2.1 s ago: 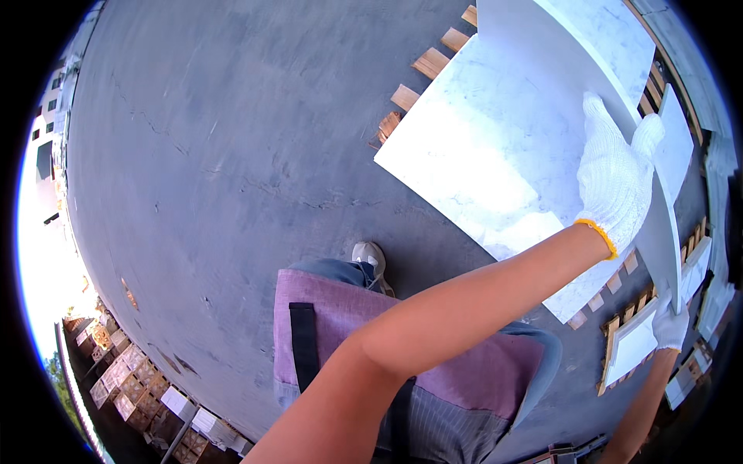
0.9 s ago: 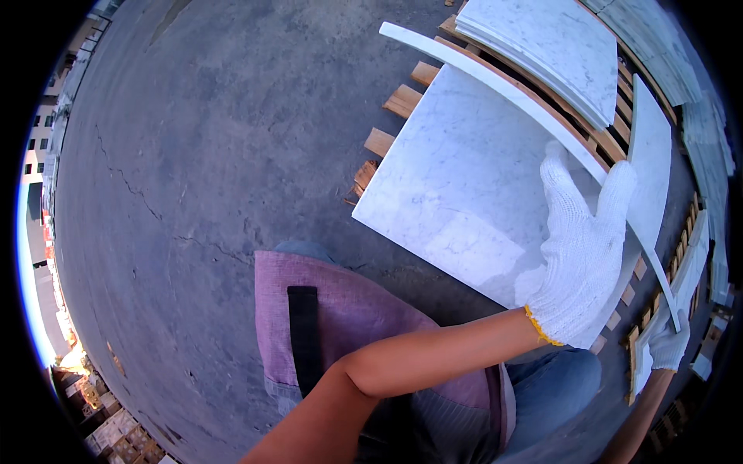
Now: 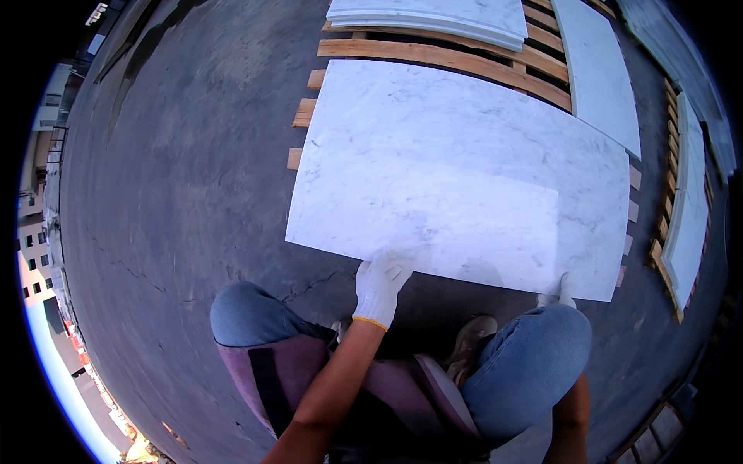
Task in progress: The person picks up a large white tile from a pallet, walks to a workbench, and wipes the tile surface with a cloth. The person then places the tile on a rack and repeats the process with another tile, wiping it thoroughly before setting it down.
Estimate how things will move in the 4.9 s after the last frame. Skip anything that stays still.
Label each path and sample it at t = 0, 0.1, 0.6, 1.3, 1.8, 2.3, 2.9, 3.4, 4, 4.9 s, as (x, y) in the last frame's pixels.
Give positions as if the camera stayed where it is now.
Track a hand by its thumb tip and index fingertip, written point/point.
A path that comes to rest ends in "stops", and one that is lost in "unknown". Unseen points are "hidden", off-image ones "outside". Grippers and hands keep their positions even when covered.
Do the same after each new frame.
large white marble tile: (464, 174) (468, 173) (475, 176) (477, 183) (476, 183) (471, 176) (451, 168) (464, 167) (478, 173) (482, 172)
left hand: (385, 252)/(387, 253) (388, 260)/(392, 257) (354, 248)/(356, 257) (337, 228)/(360, 229) (340, 225)/(364, 225) (373, 230)/(378, 236) (370, 224)/(374, 230) (359, 223)/(373, 227) (309, 178)/(282, 175) (324, 178)/(290, 181)
right hand: (565, 279)/(549, 290) (560, 283)/(558, 295) (604, 278)/(622, 278) (604, 274)/(595, 271) (606, 274)/(596, 268) (606, 215)/(613, 214) (608, 248)/(616, 257) (604, 249)/(616, 258) (597, 247)/(603, 255) (601, 250)/(604, 259)

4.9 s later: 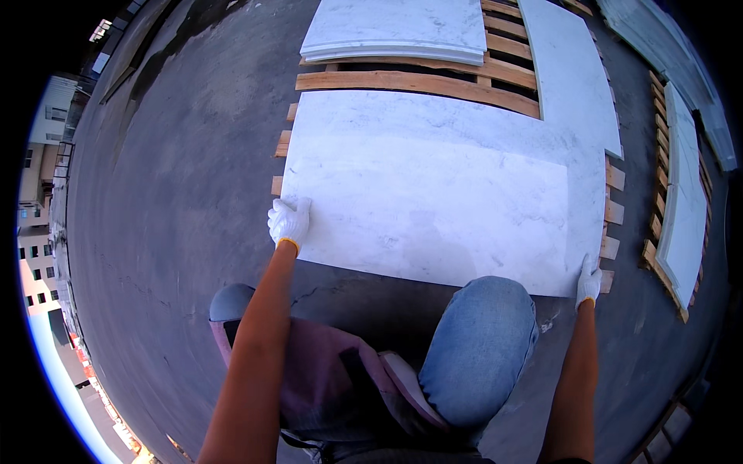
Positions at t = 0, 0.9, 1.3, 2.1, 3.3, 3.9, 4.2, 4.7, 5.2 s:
large white marble tile: (453, 188) (445, 195) (438, 199) (435, 184) stops
left hand: (306, 201)/(278, 204) (393, 237)/(384, 208) (392, 238)/(384, 213) (285, 350)/(288, 350) outside (129, 393)/(141, 387) (113, 390)/(124, 391) (85, 318)/(93, 319) (71, 291)/(81, 304)
right hand: (588, 257)/(595, 266) (472, 255)/(480, 223) (469, 252)/(479, 224) (432, 323)/(441, 320) unknown

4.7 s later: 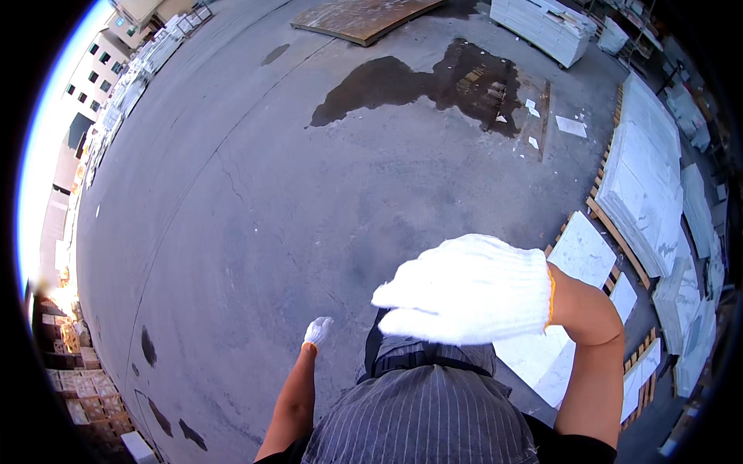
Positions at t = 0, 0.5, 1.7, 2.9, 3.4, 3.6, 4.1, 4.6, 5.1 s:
left hand: (329, 321)/(329, 320) (338, 302)/(336, 312) (502, 85)/(497, 91) (551, 70)/(555, 75) (589, 38)/(589, 42) (621, 55)/(620, 59) (572, 49)/(569, 52) (581, 29)/(580, 30) (598, 36)/(597, 39)
right hand: (400, 323)/(400, 302) (525, 407)/(519, 407) (579, 220)/(570, 223) (625, 122)/(620, 126) (632, 130)/(628, 131) (637, 132)/(633, 134) (628, 60)/(626, 63) stops

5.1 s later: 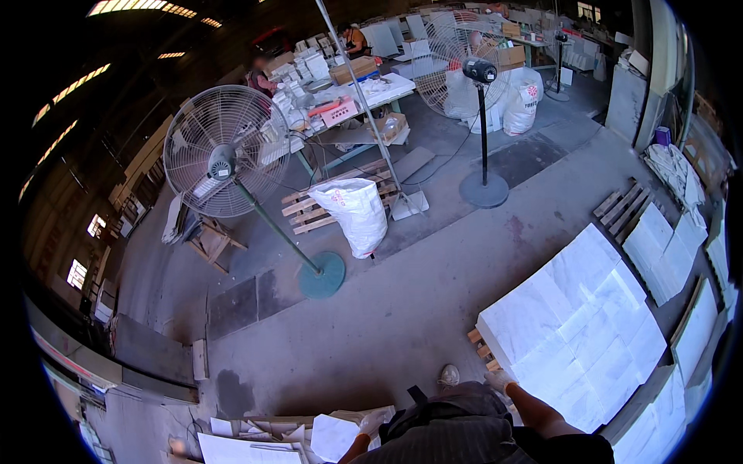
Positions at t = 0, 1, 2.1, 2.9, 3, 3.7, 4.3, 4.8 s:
left hand: (390, 413)/(393, 408) (397, 239)/(399, 242) (498, 177)/(496, 180) (556, 135)/(553, 139) (551, 133)/(548, 137) (572, 98)/(570, 100) (573, 104)/(570, 107) (585, 101)/(582, 105)
right hand: (491, 376)/(495, 378) (507, 307)/(504, 315) (583, 214)/(581, 221) (624, 175)/(622, 182) (627, 170)/(626, 177) (624, 149)/(622, 153) (636, 138)/(636, 145) (628, 120)/(629, 127)

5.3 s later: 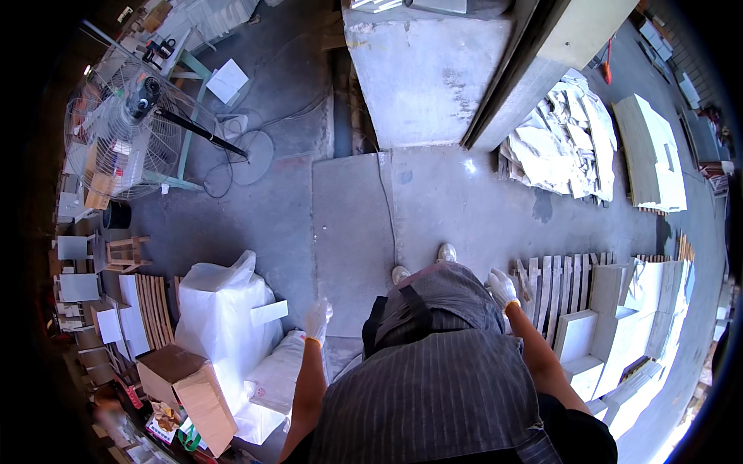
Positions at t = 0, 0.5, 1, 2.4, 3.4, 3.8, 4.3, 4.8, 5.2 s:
left hand: (324, 300)/(328, 302) (356, 319)/(356, 317) (398, 347)/(394, 341) (245, 301)/(250, 300) (174, 380)/(168, 387) (176, 376)/(171, 385) (142, 305)/(140, 310) (177, 312)/(178, 313) (151, 310)/(152, 312)
right hand: (492, 274)/(491, 269) (488, 235)/(486, 234) (435, 183)/(438, 187) (243, 179)/(251, 181) (179, 261)/(184, 263) (168, 251)/(171, 252) (158, 233)/(163, 233) (152, 221)/(154, 223) (138, 226)/(140, 229)

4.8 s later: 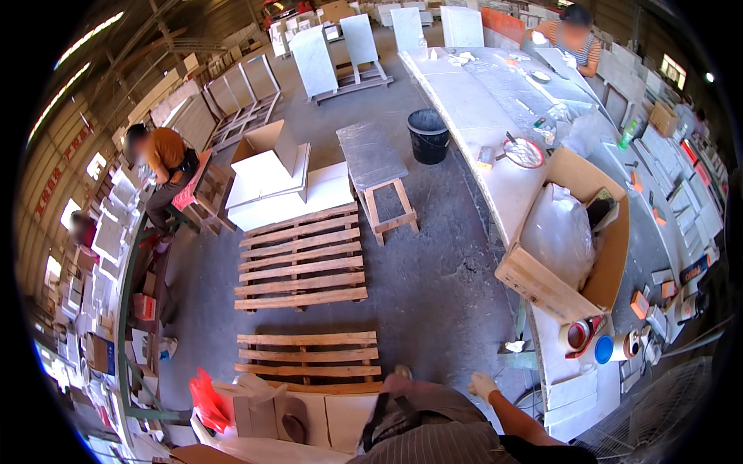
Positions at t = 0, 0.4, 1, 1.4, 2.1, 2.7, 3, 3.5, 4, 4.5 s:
loose white work glove: hidden hidden (547, 138) (547, 138) (547, 138) (547, 138) (547, 138) (553, 148) (470, 104) (471, 110)
left hand: (339, 448)/(338, 445) (318, 373)/(316, 373) (404, 218)/(407, 224) (374, 215)/(373, 220) (402, 165)/(400, 169) (385, 138)/(383, 143) (402, 128)/(401, 134) (405, 117)/(404, 122) (445, 75)/(445, 73) (461, 74)/(459, 76)
right hand: (472, 375)/(471, 381) (460, 328)/(455, 335) (457, 214)/(453, 220) (452, 160)/(449, 165) (469, 140)/(468, 146) (488, 128)/(493, 128) (542, 156)/(553, 147) (556, 159)/(562, 159) (473, 115)/(481, 114) (464, 120)/(474, 119)

